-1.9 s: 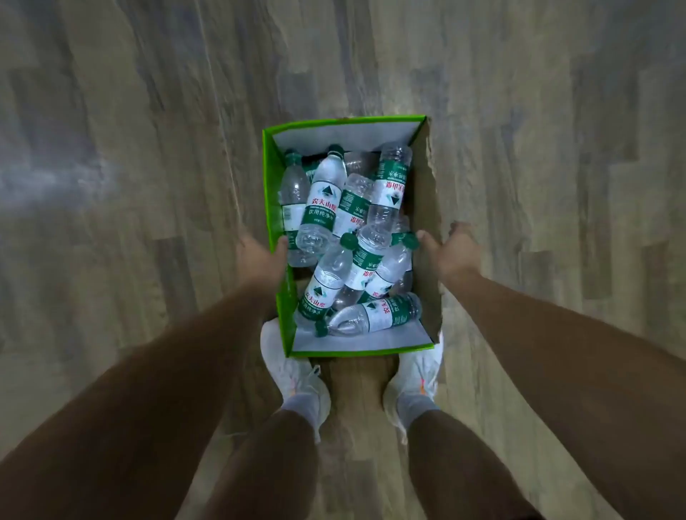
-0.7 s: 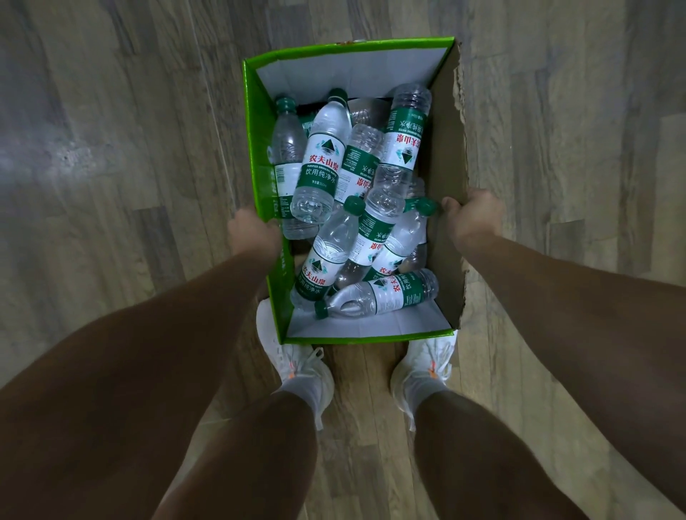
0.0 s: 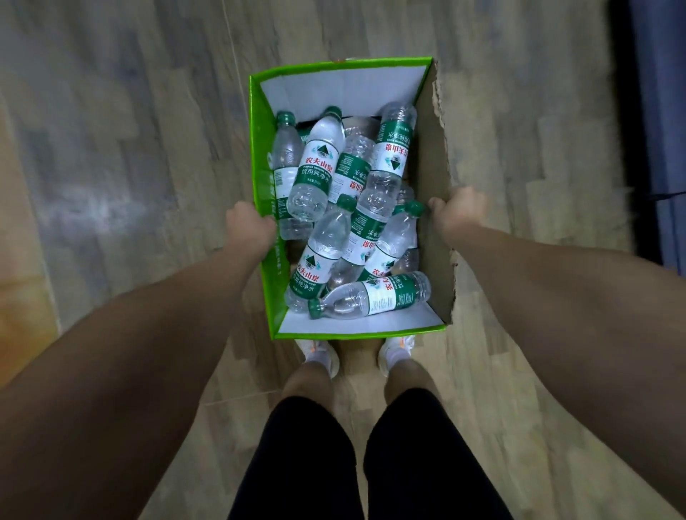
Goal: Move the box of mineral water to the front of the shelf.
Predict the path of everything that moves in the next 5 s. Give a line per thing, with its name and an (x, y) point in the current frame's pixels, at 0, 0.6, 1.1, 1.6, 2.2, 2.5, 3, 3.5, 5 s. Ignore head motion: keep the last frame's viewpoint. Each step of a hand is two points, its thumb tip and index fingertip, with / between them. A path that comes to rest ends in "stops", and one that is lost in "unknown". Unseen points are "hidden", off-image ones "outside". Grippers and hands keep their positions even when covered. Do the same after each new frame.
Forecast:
green cardboard box of water bottles: (352, 202) (320, 107) outside outside outside outside outside outside outside
clear water bottle with green cap: (322, 254) (206, 232) (130, 68) outside outside outside outside outside outside
clear water bottle with green cap: (317, 164) outside outside outside outside outside outside outside outside
clear water bottle with green cap: (286, 176) (145, 22) outside outside outside outside outside outside outside
left hand: (269, 218)/(260, 223) (57, 108)/(52, 105) outside outside outside outside outside outside outside
right hand: (436, 196)/(446, 206) (540, 44)/(562, 58) outside outside outside outside outside unknown

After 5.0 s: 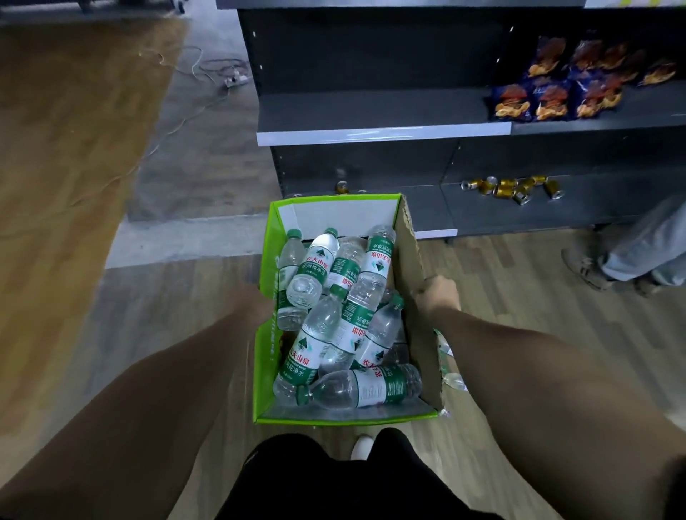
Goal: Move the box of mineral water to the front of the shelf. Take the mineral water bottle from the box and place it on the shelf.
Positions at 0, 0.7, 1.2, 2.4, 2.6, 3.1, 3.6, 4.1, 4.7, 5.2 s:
green cardboard box of water bottles: (343, 311) (320, 272) (314, 289) stops
clear water bottle with green cap: (309, 345) (294, 282) (299, 298) (302, 298) (302, 298) (301, 298) (301, 303) (299, 304) (308, 277) (312, 238)
clear water bottle with green cap: (313, 268) (305, 247) (301, 272) (305, 277) stops
clear water bottle with green cap: (288, 279) (288, 245) (288, 271) (293, 277) stops
left hand: (273, 302)/(269, 301) (273, 261)/(269, 263) (277, 285)/(277, 286) (288, 295)/(284, 286) (289, 297)/(285, 290) (299, 306)/(293, 296) (300, 311)/(291, 301) (302, 313)/(290, 302) (308, 299)/(297, 283) (312, 265)/(302, 256)
right hand: (416, 292)/(421, 296) (369, 252)/(372, 261) (351, 273)/(353, 280) (337, 282)/(348, 277) (329, 283)/(341, 281) (313, 285)/(328, 285) (304, 289)/(318, 294) (299, 295)/(311, 295) (306, 263)/(318, 270) (306, 227)/(323, 226)

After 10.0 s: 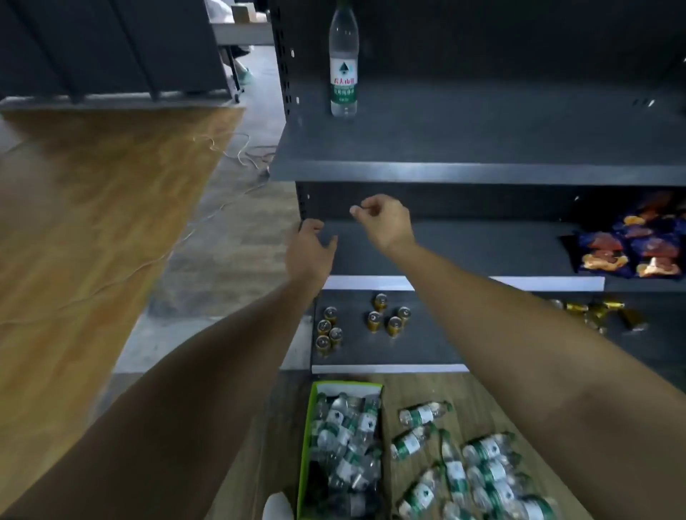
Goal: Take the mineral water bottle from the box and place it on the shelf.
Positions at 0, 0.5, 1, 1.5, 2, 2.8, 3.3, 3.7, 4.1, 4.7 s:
clear water bottle with green cap: (336, 416) (336, 416) (336, 416) (336, 416) (334, 414) (335, 414) (339, 423) (347, 414) (357, 372) (410, 208)
left hand: (333, 236)/(321, 227) (316, 361)/(304, 351) (321, 430)/(308, 416) (333, 437)/(318, 426) (339, 431)/(323, 421) (338, 432)/(327, 427) (340, 451)/(328, 433) (347, 446)/(335, 430) (364, 406)/(345, 388) (416, 261)/(389, 240)
right hand: (351, 209)/(361, 211) (347, 363)/(367, 376) (346, 411)/(366, 415) (339, 416)/(355, 419) (337, 403)/(348, 405) (340, 402)/(349, 406) (334, 411)/(349, 417) (343, 404)/(360, 406) (350, 365)/(366, 361) (397, 204)/(423, 182)

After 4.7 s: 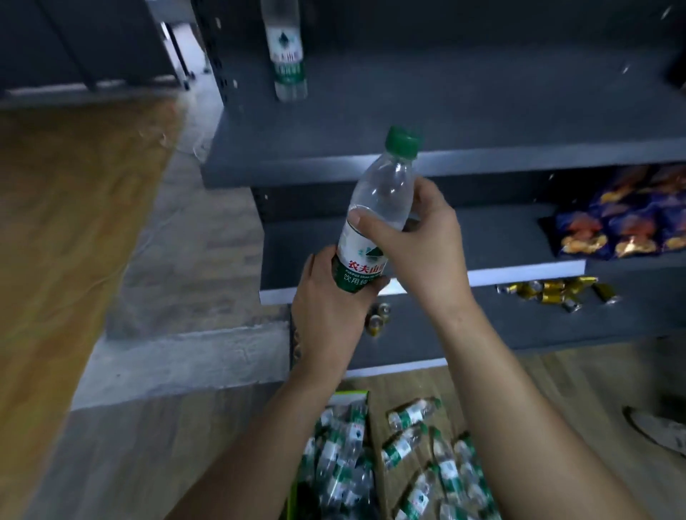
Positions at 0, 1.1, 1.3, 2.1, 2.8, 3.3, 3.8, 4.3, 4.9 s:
clear water bottle with green cap: (372, 218) (314, 30) (316, 37) (320, 36) (319, 28) (321, 29) (324, 34) (322, 39) (322, 39)
left hand: (386, 281)/(351, 256) (335, 82)/(311, 75) (336, 85)/(312, 80) (330, 93)/(317, 95) (316, 83)/(313, 84) (294, 79)/(278, 77) (287, 82)/(271, 73) (298, 83)/(284, 83) (281, 266)/(269, 257)
right hand: (354, 216)/(386, 183) (287, 6)/outside (291, 24)/(317, 5) (313, 44)/(325, 24) (310, 34)/(325, 12) (313, 70)/(333, 62) (312, 79)/(330, 68) (318, 81)/(342, 78) (321, 227)/(323, 222)

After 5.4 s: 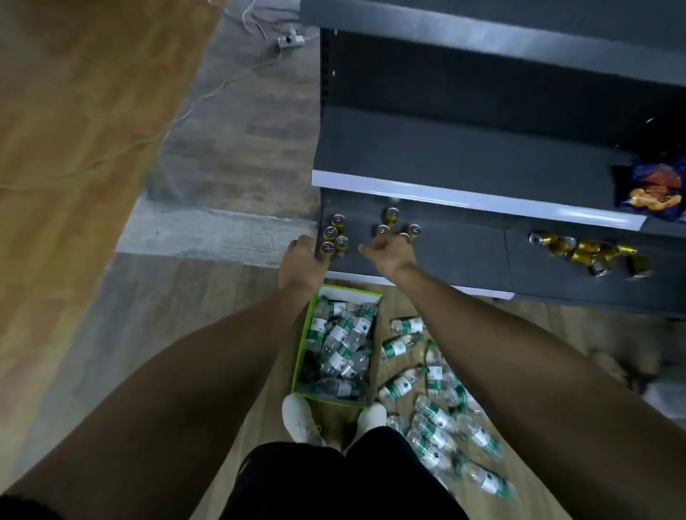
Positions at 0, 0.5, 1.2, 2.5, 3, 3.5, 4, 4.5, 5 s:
clear water bottle with green cap: (318, 325) (318, 325) (318, 325) (332, 327) (351, 338) (377, 305) (425, 188) (490, 10) outside
left hand: (325, 253)/(313, 245) (314, 297)/(304, 290) (325, 338)/(316, 333) (333, 348)/(314, 334) (350, 366)/(334, 354) (389, 336)/(363, 326) (435, 242)/(408, 229) (481, 111)/(458, 92) outside
right hand: (361, 244)/(371, 256) (343, 289)/(358, 285) (327, 319)/(337, 317) (324, 317)/(340, 321) (339, 331)/(355, 334) (367, 301)/(386, 291) (415, 187)/(438, 174) (466, 2)/outside outside

